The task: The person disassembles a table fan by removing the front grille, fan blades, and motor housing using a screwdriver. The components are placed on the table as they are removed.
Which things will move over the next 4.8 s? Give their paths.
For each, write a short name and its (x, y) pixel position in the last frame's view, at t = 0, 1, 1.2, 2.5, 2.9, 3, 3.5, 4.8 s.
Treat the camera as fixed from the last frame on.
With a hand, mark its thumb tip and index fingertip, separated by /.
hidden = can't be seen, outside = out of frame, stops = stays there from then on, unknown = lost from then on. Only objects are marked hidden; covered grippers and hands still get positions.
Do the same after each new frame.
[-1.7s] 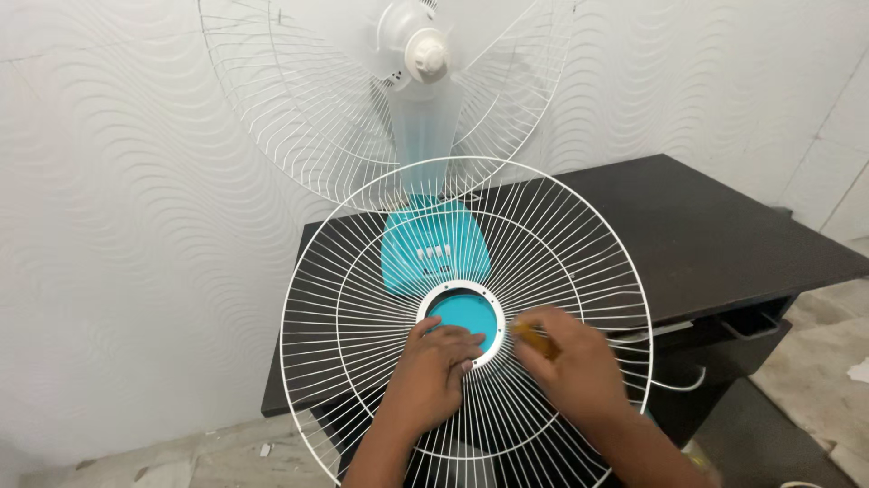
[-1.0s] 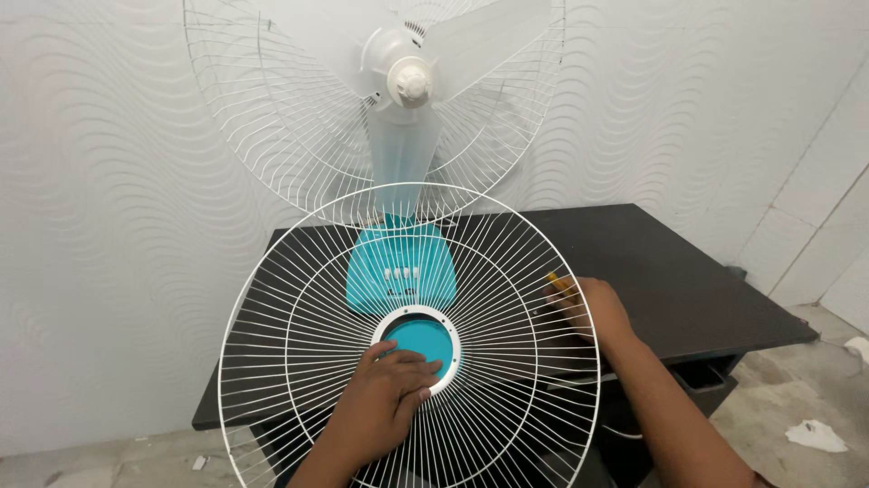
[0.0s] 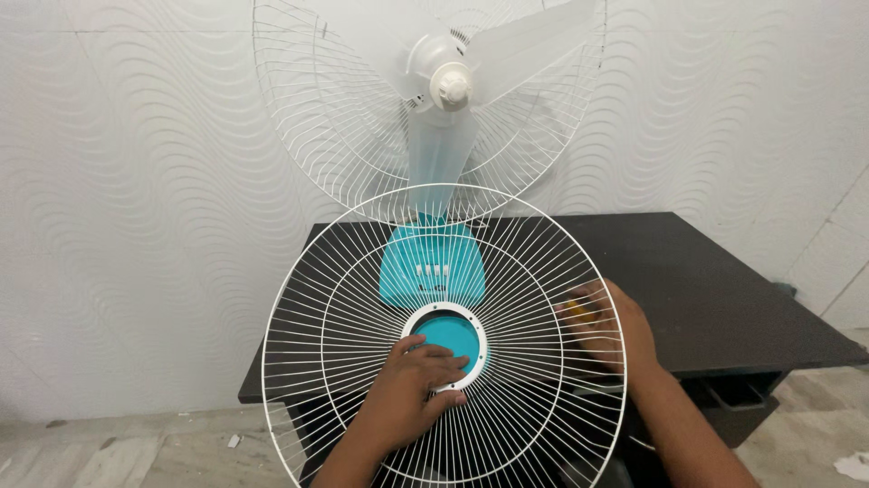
white wire front grille: (444, 347) (443, 368) (441, 371) (568, 345) (668, 302) (744, 281) (730, 255) (670, 265)
round teal grille cap: (448, 339) (451, 360) (450, 363) (730, 430) outside outside (814, 309) (710, 292)
yellow-handled screwdriver: (578, 310) (504, 380) (502, 381) hidden hidden hidden (846, 344) (774, 291)
left hand: (467, 401)/(471, 372) (462, 437)/(467, 404) (461, 439)/(466, 410) (549, 411)/(554, 406) (538, 347)/(557, 309) (443, 331)/(445, 298) (406, 331)/(381, 298) (407, 315)/(385, 291)
right hand: (566, 318)/(577, 299) (538, 445)/(539, 436) (544, 454)/(546, 445) (741, 476)/(741, 471) (824, 426)/(826, 430) (863, 416)/(860, 426) (804, 337)/(806, 358) (755, 284)/(781, 306)

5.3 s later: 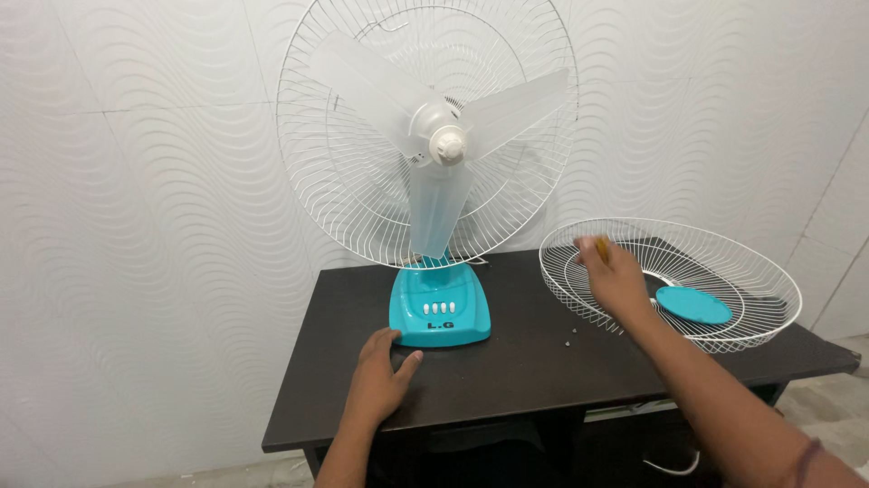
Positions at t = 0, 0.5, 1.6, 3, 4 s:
yellow-handled screwdriver: (602, 249) (572, 200) (653, 288) (572, 396) (602, 358)
teal table fan with rear grille: (440, 206) (436, 218) (404, 281) (390, 328) (372, 313)
translucent three-blade rotor: (445, 149) (424, 158) (452, 192) (442, 294) (431, 278)
white blade lock nut: (448, 145) (424, 154) (447, 176) (440, 283) (429, 267)
left hand: (417, 356)/(394, 333) (419, 354)/(403, 336) (321, 302)/(341, 292) (302, 335)/(318, 329) (306, 330)/(327, 329)
right hand: (589, 238)/(582, 246) (547, 196)/(549, 205) (595, 283)/(603, 268) (552, 383)/(550, 400) (621, 362)/(610, 346)

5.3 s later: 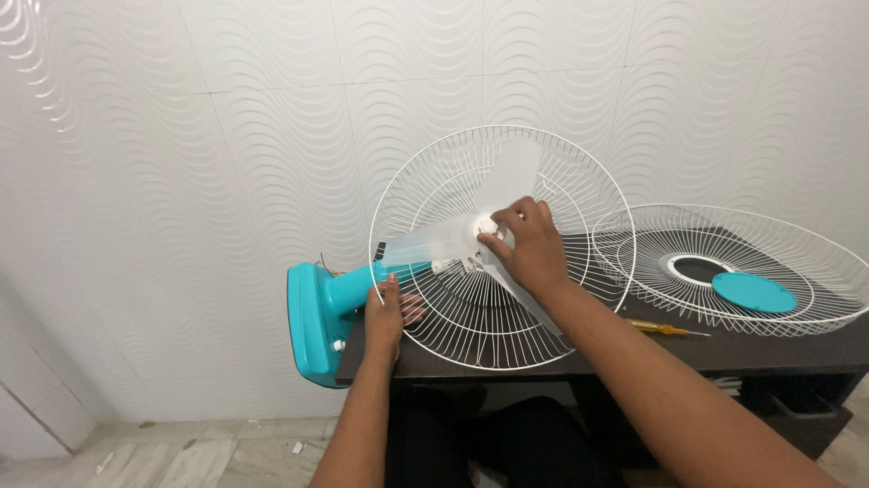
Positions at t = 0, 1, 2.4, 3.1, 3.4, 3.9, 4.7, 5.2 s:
teal table fan with rear grille: (437, 264) (453, 263) (452, 265) (436, 254) (455, 267) (448, 262) (456, 262) (442, 246)
translucent three-blade rotor: (486, 236) (498, 238) (498, 241) (503, 241) (500, 240) (497, 240) (505, 245) (507, 240)
left hand: (391, 274)/(395, 282) (500, 234)/(492, 215) (509, 226)/(477, 223) (509, 213)/(490, 234) (511, 223)/(482, 224) (505, 217)/(481, 228) (516, 225)/(486, 227) (516, 213)/(505, 226)
right hand: (482, 238)/(495, 220) (491, 296)/(484, 306) (492, 294)/(489, 312) (493, 295)/(489, 313) (493, 296)/(491, 313) (494, 297)/(493, 314) (500, 298)/(496, 315) (502, 294)/(494, 313)

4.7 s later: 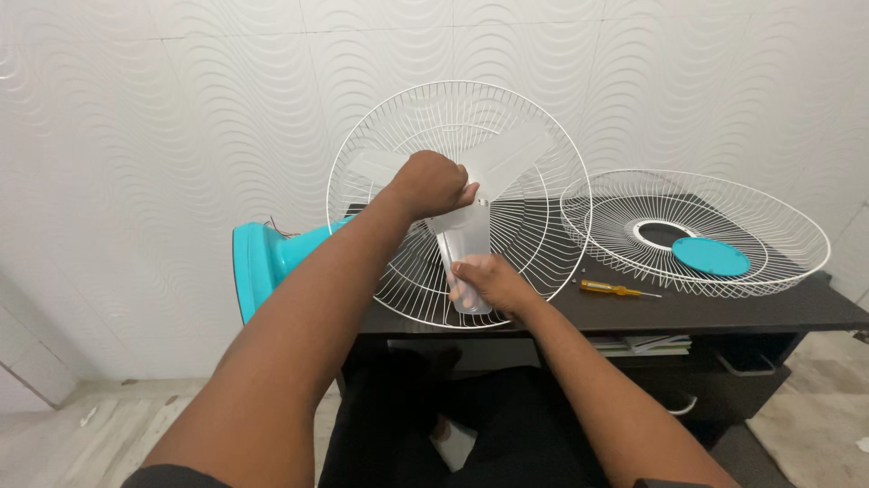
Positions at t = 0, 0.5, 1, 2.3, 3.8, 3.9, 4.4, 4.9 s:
teal table fan with rear grille: (411, 228) (398, 210) (402, 213) (389, 221) (386, 221) (386, 220) (382, 224) (378, 228)
translucent three-blade rotor: (463, 209) (465, 203) (471, 207) (456, 205) (457, 207) (458, 206) (450, 197) (450, 204)
white blade lock nut: hidden hidden hidden (458, 199) (451, 194) (452, 193) (446, 183) (444, 190)
left hand: (476, 187)/(446, 189) (478, 175)/(467, 188) (480, 171)/(467, 192) (426, 175)/(439, 192) (429, 193)/(448, 223) stops
right hand: (456, 265)/(453, 282) (459, 261)/(451, 281) (461, 259)/(451, 281) (444, 284)/(442, 302) (447, 211)/(471, 193) (446, 211)/(472, 193) (431, 188)/(466, 202) (438, 203)/(471, 198)

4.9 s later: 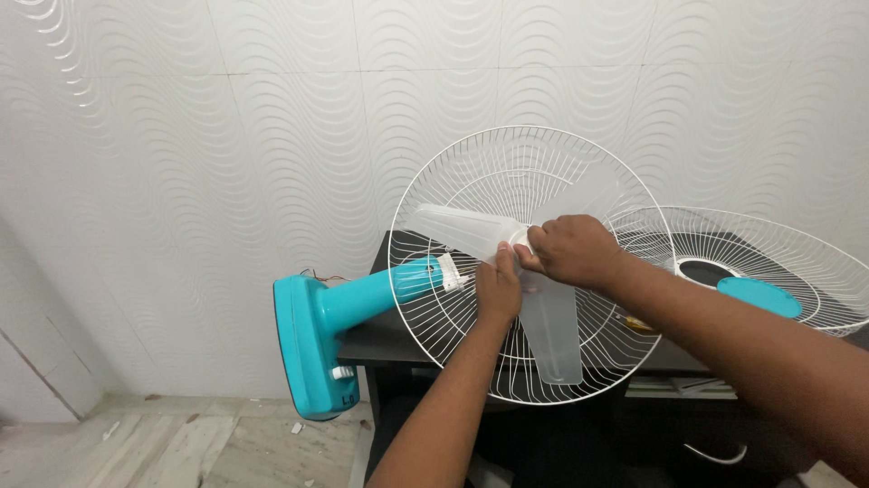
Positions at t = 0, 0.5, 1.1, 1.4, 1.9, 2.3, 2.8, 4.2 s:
right hand: (518, 253)/(551, 249) (527, 262)/(559, 247) (520, 236)/(550, 252) (525, 243)/(549, 255) (526, 266)/(559, 251) (523, 263)/(552, 247) (526, 261)/(555, 244) (525, 269)/(551, 253)

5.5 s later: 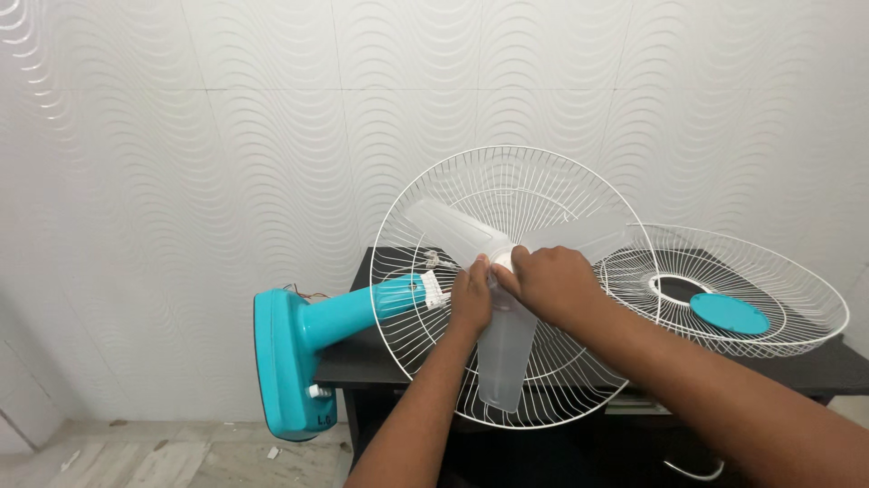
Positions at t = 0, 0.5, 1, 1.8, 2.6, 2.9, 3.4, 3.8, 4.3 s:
white blade lock nut: (506, 262) (506, 273) (506, 276) (512, 278) (513, 276) (513, 276) (518, 275) stops
right hand: (495, 275)/(527, 269) (512, 295)/(492, 269) (506, 295)/(503, 267) (508, 301)/(505, 270) (509, 299)/(504, 267) (508, 295)/(510, 265) (512, 296)/(515, 267) (504, 296)/(523, 268) (536, 277)/(527, 263)

